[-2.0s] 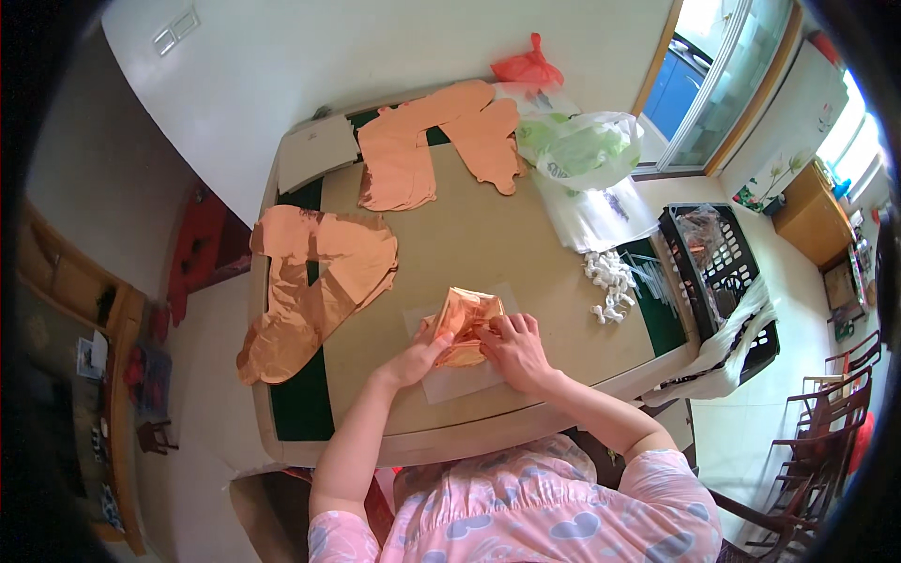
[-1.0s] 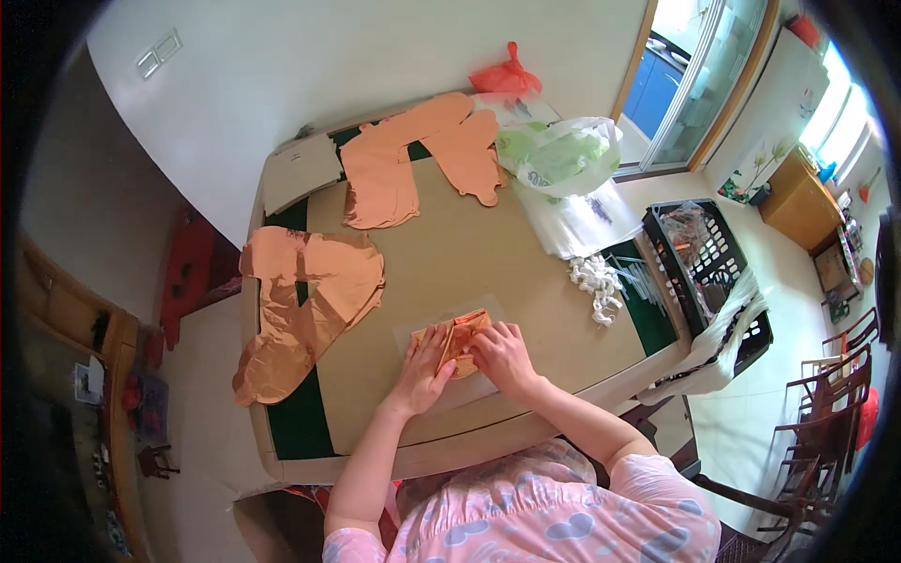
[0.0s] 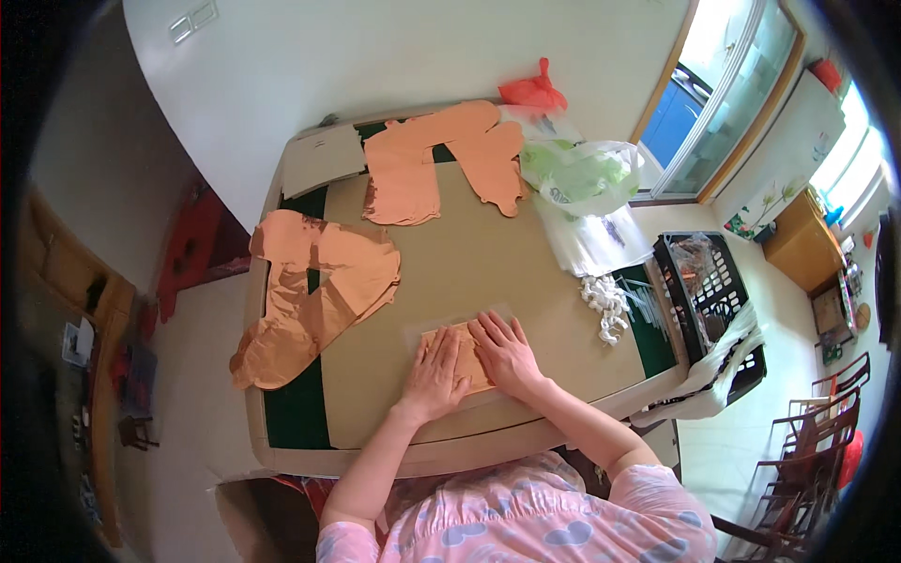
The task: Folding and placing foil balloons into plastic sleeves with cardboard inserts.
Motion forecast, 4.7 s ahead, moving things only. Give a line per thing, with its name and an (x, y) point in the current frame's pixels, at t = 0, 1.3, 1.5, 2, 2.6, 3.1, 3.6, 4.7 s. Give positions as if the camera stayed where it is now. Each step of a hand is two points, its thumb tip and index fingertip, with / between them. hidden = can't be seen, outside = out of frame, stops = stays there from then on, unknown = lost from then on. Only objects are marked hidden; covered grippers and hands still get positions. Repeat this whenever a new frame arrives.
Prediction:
folded rose-gold foil balloon: (465, 358) (471, 356) (471, 356) (471, 356) (471, 356) (471, 356) (515, 361) (507, 366)
cardboard insert: (466, 360) (466, 360) (466, 360) (466, 360) (466, 360) (466, 360) (510, 365) (510, 372)
clear plastic sleeve with printed warning: hidden (592, 235) (523, 255) (480, 246) (485, 245) (480, 244) (480, 243) (452, 290)
left hand: (471, 379)/(457, 336) (484, 374)/(482, 337) (485, 372)/(483, 334) unknown
right hand: (478, 351)/(473, 324) (597, 244)/(601, 242) (544, 277)/(548, 274) (501, 298)/(504, 293) (515, 301)/(514, 298) (498, 326)/(503, 321) (542, 346)/(544, 338) (534, 350)/(539, 329)

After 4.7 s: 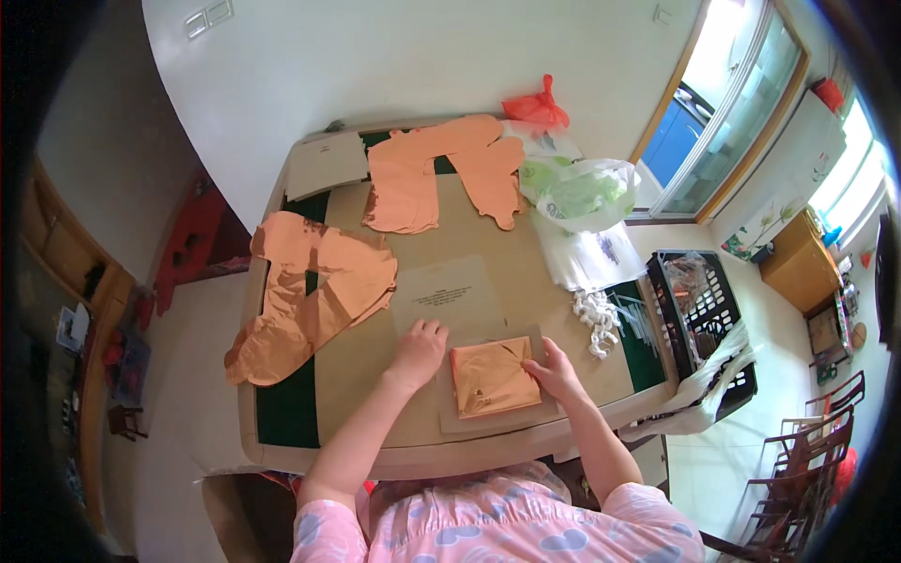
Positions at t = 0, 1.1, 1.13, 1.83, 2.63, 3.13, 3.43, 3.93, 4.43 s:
folded rose-gold foil balloon: (494, 376) (514, 355) (514, 353) (479, 378) (472, 372) stops
cardboard insert: (497, 381) (509, 359) (508, 358) (482, 384) (474, 373) stops
clear plastic sleeve with printed warning: (443, 300) (437, 298) (437, 298) (454, 305) (465, 300) stops
left hand: (435, 341)/(437, 337) (432, 343)/(435, 336) (432, 342)/(435, 336) (448, 344)/(445, 342) (416, 372)/(415, 362) (432, 374)/(436, 358) (433, 375)/(439, 357) (446, 374)/(447, 358) (446, 376)/(443, 361)
right hand: (521, 361)/(527, 342) (541, 349)/(545, 330) (542, 347)/(544, 330) (501, 360)/(522, 318) (474, 375)/(466, 350) (476, 367)/(465, 344) (461, 367)/(448, 344) (459, 368)/(447, 343) (481, 363)/(473, 342)

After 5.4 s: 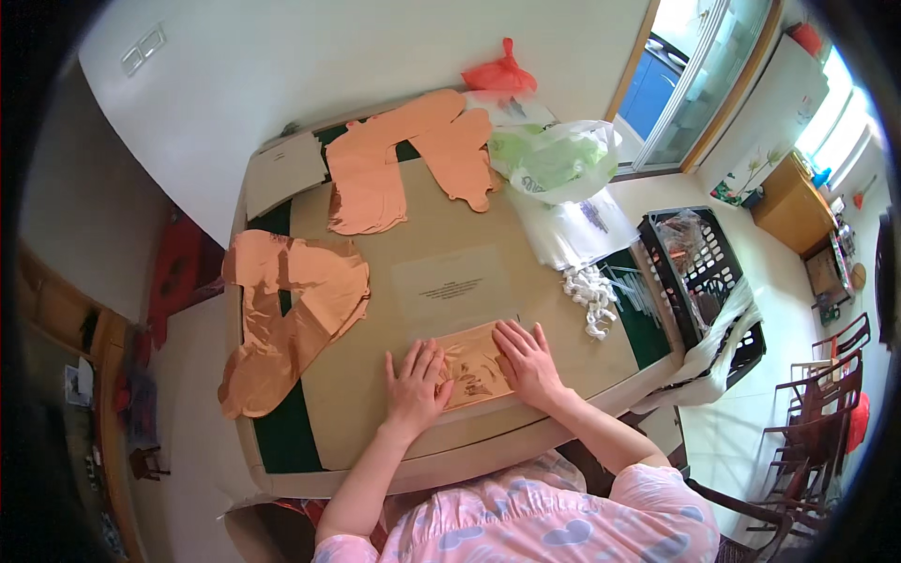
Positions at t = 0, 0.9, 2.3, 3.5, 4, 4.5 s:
folded rose-gold foil balloon: (469, 366) (476, 365) (475, 363) (464, 348) (454, 326) (459, 331)
cardboard insert: (469, 369) (469, 369) (473, 368) (468, 345) (459, 319) (464, 327)
left hand: (449, 382)/(439, 350) (447, 381)/(439, 347) (443, 378)/(437, 347) (379, 346)/(391, 329) (419, 335)/(448, 311) (470, 341)/(478, 327)
right hand: (498, 361)/(492, 334) (543, 380)/(538, 371) (538, 375)/(532, 383) (500, 368)/(475, 352) (494, 352)/(470, 333) (488, 354)/(466, 333)

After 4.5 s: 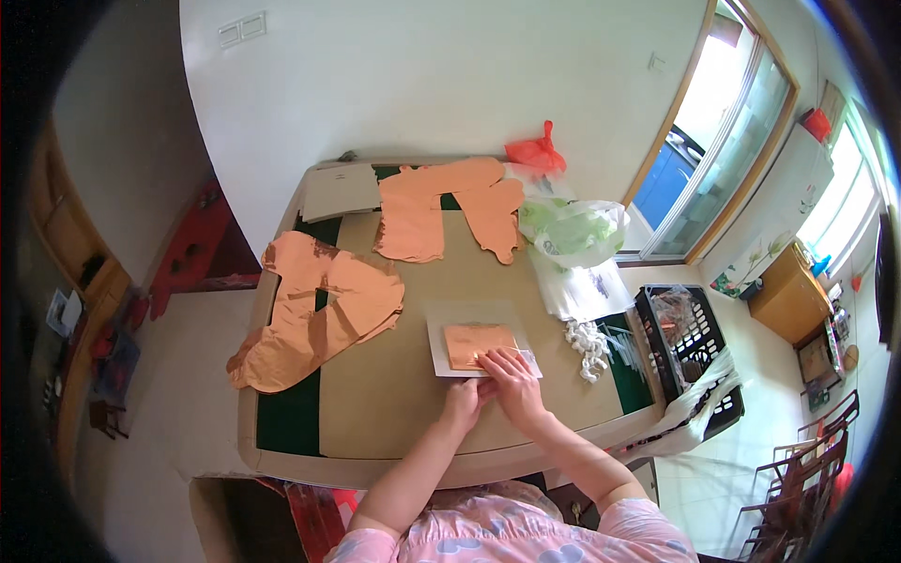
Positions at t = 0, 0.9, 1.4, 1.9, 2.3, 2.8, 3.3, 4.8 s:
cardboard insert: (481, 349) (463, 354) stops
clear plastic sleeve with printed warning: (473, 332) (461, 363) (462, 354) stops
thin clear plastic straw: hidden hidden hidden (618, 334) (619, 337) (538, 367) (507, 364) (522, 369)
left hand: (479, 370)/(487, 360) (448, 419)/(457, 425) (455, 367)/(459, 352) (455, 384)/(457, 373) (467, 427)/(473, 415) stops
right hand: (495, 379)/(480, 357) (473, 410)/(470, 398) (476, 372)/(473, 357) (614, 355)/(616, 354) (625, 356)/(627, 356) (552, 395)/(552, 392) (515, 385)/(521, 382) (525, 393)/(526, 384)

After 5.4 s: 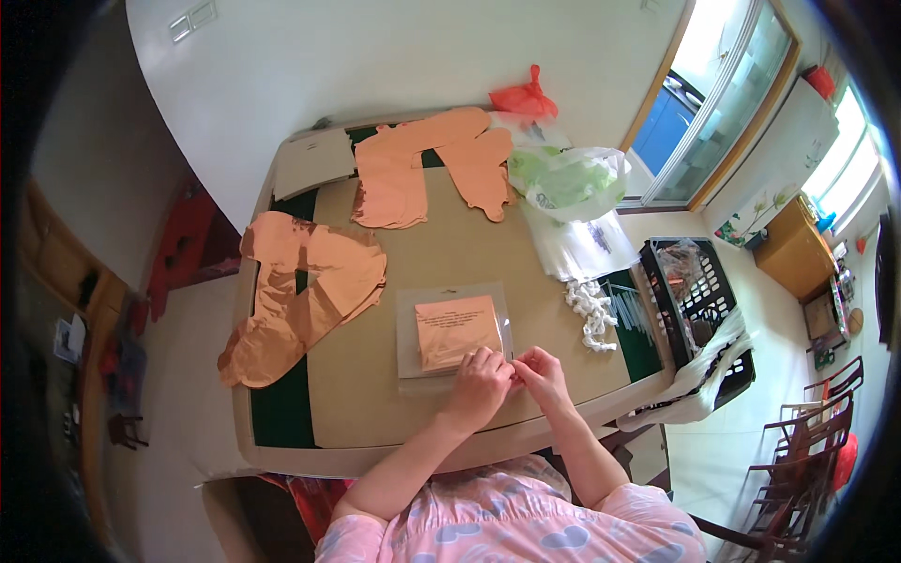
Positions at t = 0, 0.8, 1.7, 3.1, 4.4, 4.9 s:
folded rose-gold foil balloon: (458, 332) (458, 332) (458, 332) (480, 335) (473, 334) (469, 336)
cardboard insert: (453, 335) (453, 335) (453, 335) (474, 336) (468, 334) (466, 335)
clear plastic sleeve with printed warning: (453, 336) (456, 330) (476, 331) (470, 338) (466, 331) (465, 330)
thin clear plastic straw: (511, 342) (505, 342) (505, 342) (524, 314) hidden hidden
left hand: (512, 380)/(506, 375) (509, 382)/(503, 377) (196, 409)/(194, 403) (443, 384)/(439, 383) (442, 404)/(443, 379) (441, 404)/(441, 379)
right hand: (511, 362)/(515, 366) (511, 366)/(513, 369) (535, 363)/(540, 362) (525, 366)/(529, 363) (496, 389)/(484, 362) (527, 374)/(521, 346)

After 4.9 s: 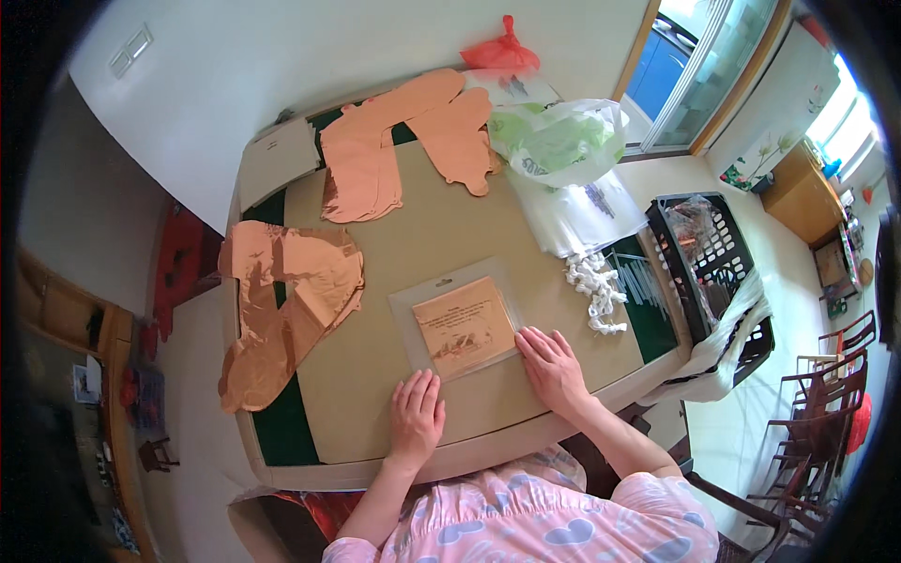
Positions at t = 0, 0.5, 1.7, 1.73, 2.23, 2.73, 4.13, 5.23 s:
folded rose-gold foil balloon: (463, 328) (462, 334) (272, 541) (272, 540) (293, 557) outside outside hidden
cardboard insert: (459, 328) (458, 334) (263, 537) (262, 536) (284, 552) outside outside hidden
clear plastic sleeve with printed warning: (458, 322) (456, 330) (263, 535) (262, 534) (284, 551) outside outside hidden
left hand: (441, 403)/(437, 378) (437, 408)/(434, 386) (316, 544)/(314, 544) (310, 535)/(313, 534) (305, 539)/(304, 529) (288, 525)/(297, 528) (288, 512)/(304, 522) (333, 557)/(334, 546)
right hand: (530, 364)/(520, 334) (497, 321)/(494, 309) (296, 528)/(287, 521) (298, 529)/(288, 522) (316, 555)/(309, 550) outside outside (371, 536)/(353, 531)

